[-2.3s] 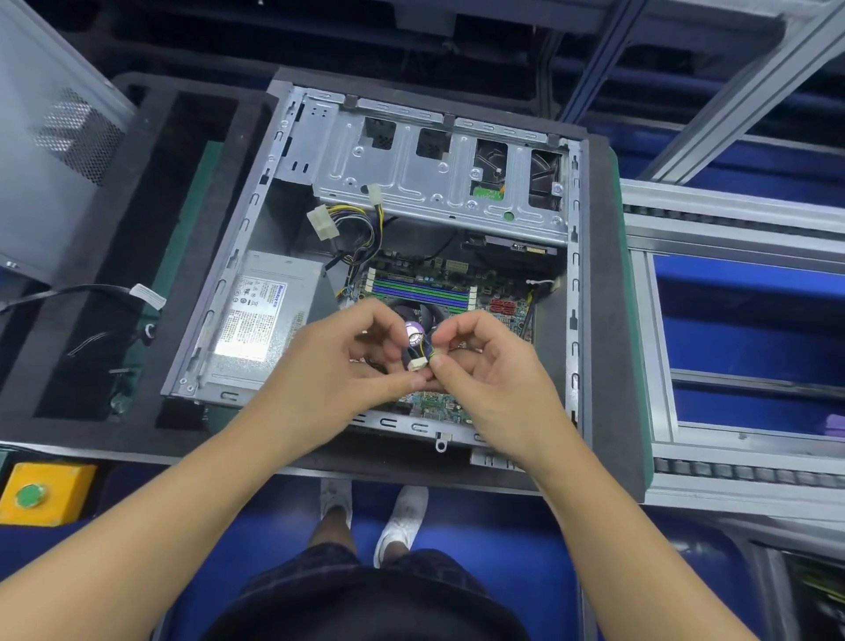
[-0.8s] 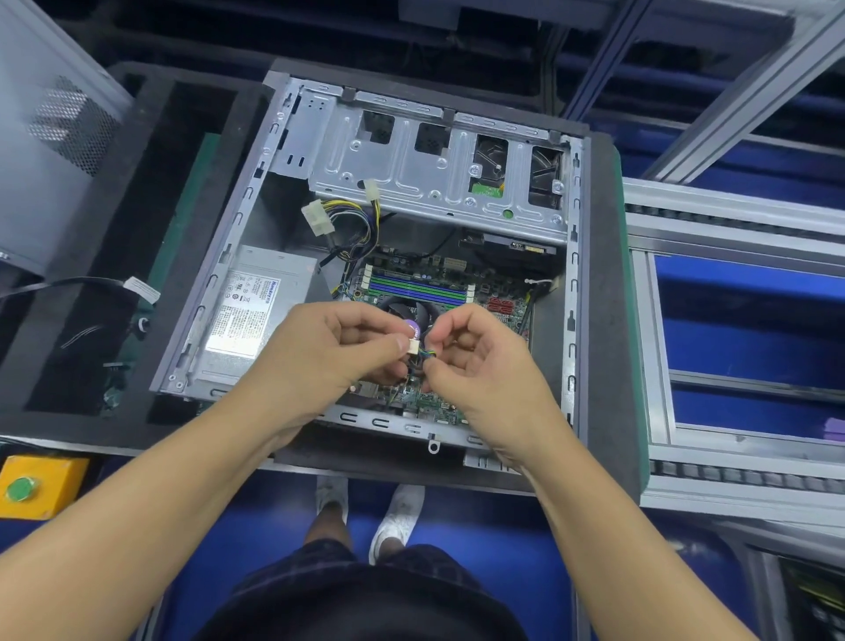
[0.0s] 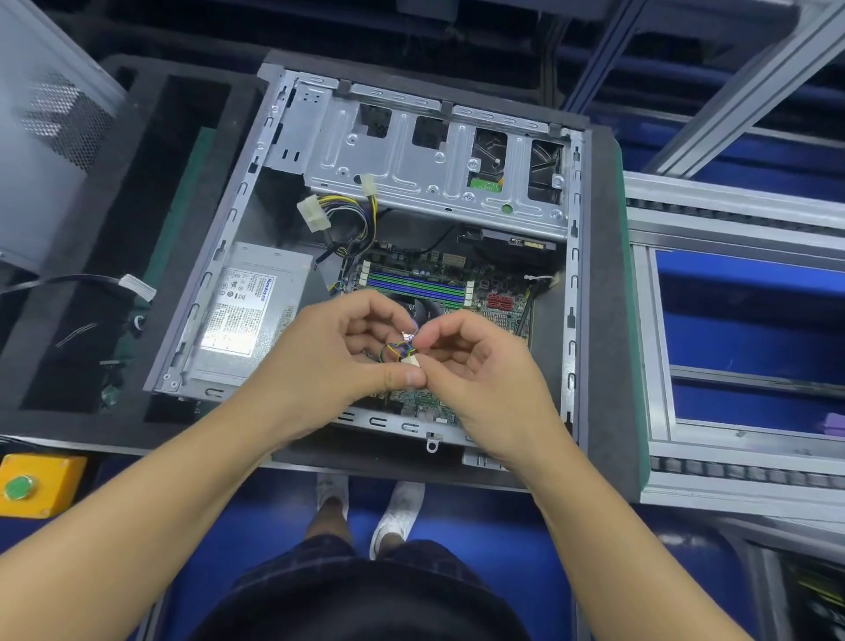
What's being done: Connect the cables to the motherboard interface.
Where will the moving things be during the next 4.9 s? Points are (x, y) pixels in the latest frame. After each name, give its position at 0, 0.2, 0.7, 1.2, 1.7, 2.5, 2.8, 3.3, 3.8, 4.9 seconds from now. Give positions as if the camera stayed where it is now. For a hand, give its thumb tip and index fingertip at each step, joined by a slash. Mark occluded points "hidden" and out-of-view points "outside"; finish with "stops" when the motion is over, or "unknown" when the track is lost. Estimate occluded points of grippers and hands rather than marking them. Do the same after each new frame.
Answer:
thin multicolored fan cable with white plug: (407, 355) (404, 358) (400, 359) (395, 354) (396, 368) (416, 359) (425, 359) (445, 332) (459, 351) (421, 388)
left hand: (435, 387)/(413, 333) (427, 385)/(411, 344) (416, 387)/(408, 349) (414, 369)/(398, 343) (405, 388)/(399, 355) (398, 341)/(403, 325) (418, 379)/(414, 349) (429, 367)/(433, 335) (439, 352)/(437, 373) (425, 368)/(408, 392)
right hand: (410, 366)/(417, 347) (417, 367)/(419, 349) (404, 381)/(416, 354) (406, 371)/(419, 357) (405, 377)/(413, 361) (432, 368)/(413, 328) (429, 373)/(412, 360) (470, 304)/(456, 313) (496, 331)/(475, 338) (447, 413)/(456, 401)

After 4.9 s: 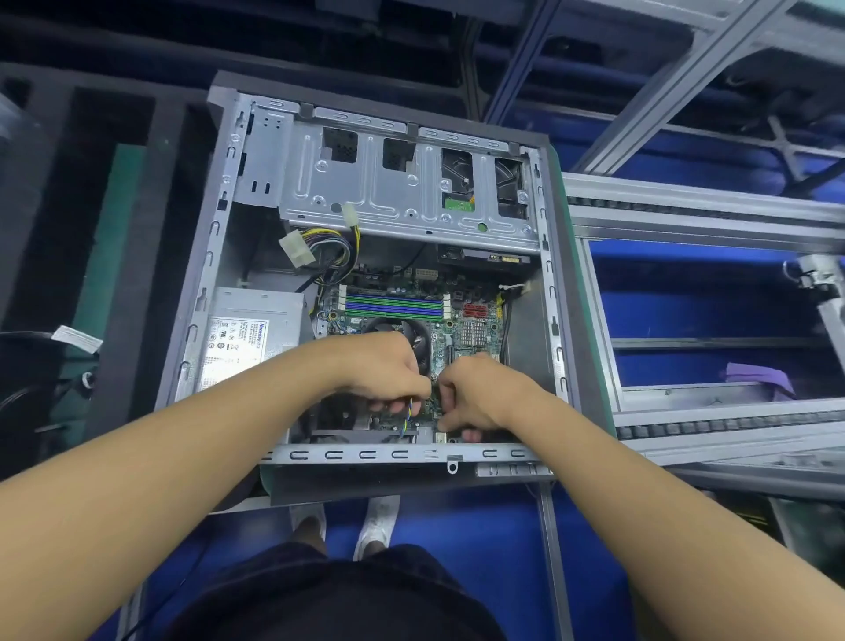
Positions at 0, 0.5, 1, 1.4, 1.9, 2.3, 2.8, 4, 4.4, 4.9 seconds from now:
thin multicolored fan cable with white plug: (420, 407) (418, 410) (414, 410) (414, 411) (414, 414) (415, 415) (414, 415) (416, 428) (405, 431) (405, 431)
left hand: (424, 388)/(412, 415) (424, 383)/(399, 402) (422, 384)/(391, 394) (429, 390)/(406, 400) (437, 393)/(410, 404) (432, 391)/(406, 403) (429, 393)/(404, 402) (431, 410)/(408, 428) (411, 362)/(395, 396) (357, 266)/(371, 271)
right hand: (444, 426)/(453, 414) (449, 415)/(446, 411) (437, 416)/(442, 413) (449, 411)/(449, 413) (448, 418)/(446, 409) (447, 416)/(448, 410) (442, 411)/(443, 411) (448, 399)/(444, 402) (448, 397)/(452, 402) (457, 348)/(442, 345)

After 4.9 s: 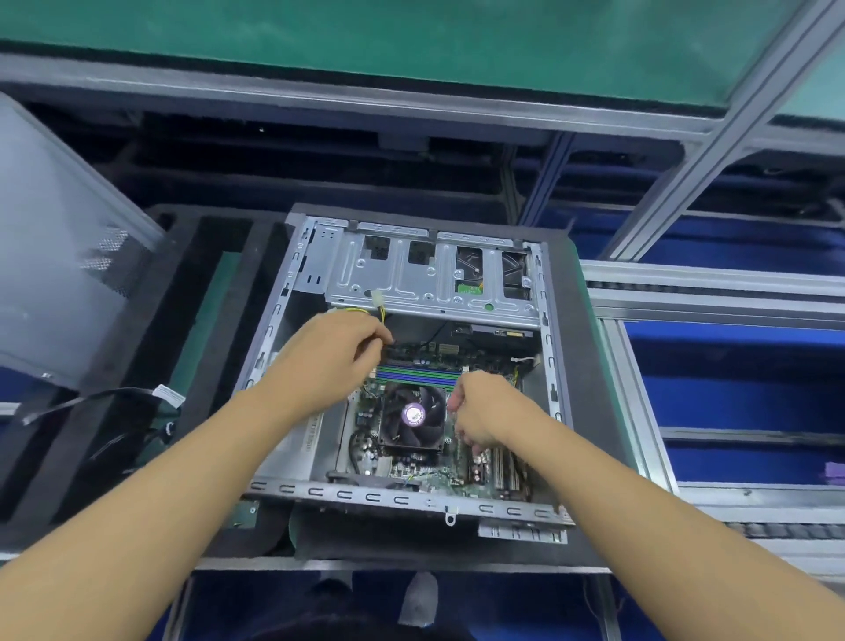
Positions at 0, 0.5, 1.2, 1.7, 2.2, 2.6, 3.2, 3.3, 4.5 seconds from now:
power cable bundle with large white connector: (346, 315) (343, 320) (369, 316) (396, 336) (399, 370) (385, 370) (416, 349) (385, 368) (393, 344)
yellow-black power cable with small white connector: (380, 307) (380, 307) (396, 351) (445, 358) (441, 356) (431, 356) (440, 354) (427, 352) (433, 367)
left hand: (378, 336)/(390, 341) (342, 327)/(343, 307) (382, 319)/(392, 308) (407, 346)/(407, 334) (375, 382)/(427, 383) (409, 358)/(420, 360) (404, 346)/(386, 354) (417, 358)/(383, 360) (402, 310)/(392, 335)
right hand: (468, 412)/(456, 410) (386, 342)/(390, 327) (403, 338)/(395, 355) (449, 352)/(434, 356) (447, 350)/(432, 347) (436, 353)/(424, 349) (431, 356)/(433, 350) (424, 352)/(436, 352) (451, 368)/(444, 362)

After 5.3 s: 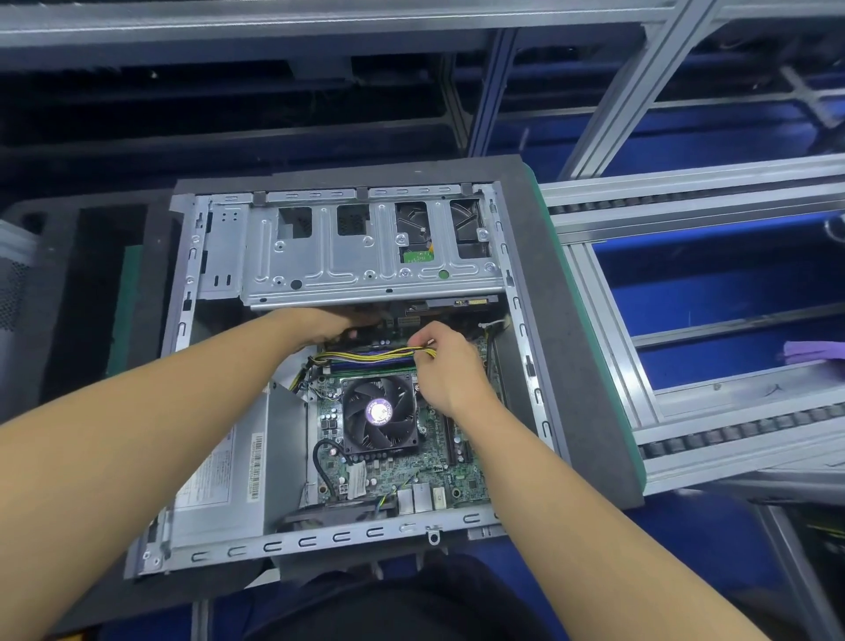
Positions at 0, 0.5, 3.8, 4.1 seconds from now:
yellow-black power cable with small white connector: (401, 352) (397, 350) (400, 348) (419, 333)
left hand: (390, 312)/(379, 324) (361, 322)/(344, 325) (307, 285)/(351, 271) (376, 336)/(374, 338)
right hand: (423, 348)/(410, 343) (416, 347)/(404, 345) (411, 340)/(422, 336) (428, 337)/(425, 324)

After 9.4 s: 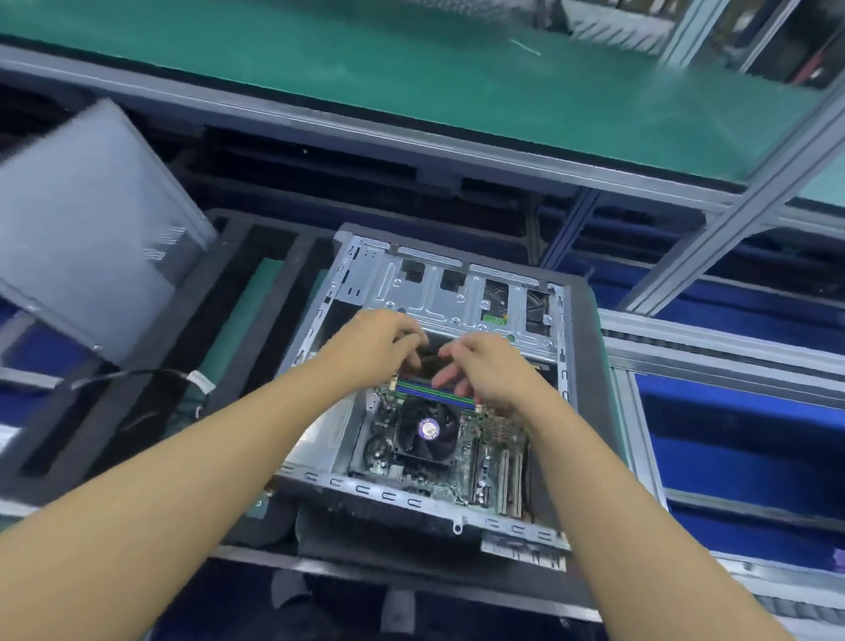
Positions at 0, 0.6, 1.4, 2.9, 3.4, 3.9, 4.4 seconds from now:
black SATA cable with white label: (156, 371) (156, 371) (170, 344) (436, 387) (456, 401) (450, 437) (460, 405)
left hand: (418, 335)/(427, 344) (205, 334)/(234, 320) (119, 338)/(120, 337) (476, 347)/(483, 358) (420, 351)/(387, 376) (436, 418)/(466, 376) (467, 382)/(488, 370)
right hand: (455, 348)/(441, 358) (245, 325)/(229, 324) (160, 364)/(172, 320) (488, 307)/(482, 310) (542, 351)/(542, 348) (517, 361)/(518, 364) (522, 371)/(524, 376)

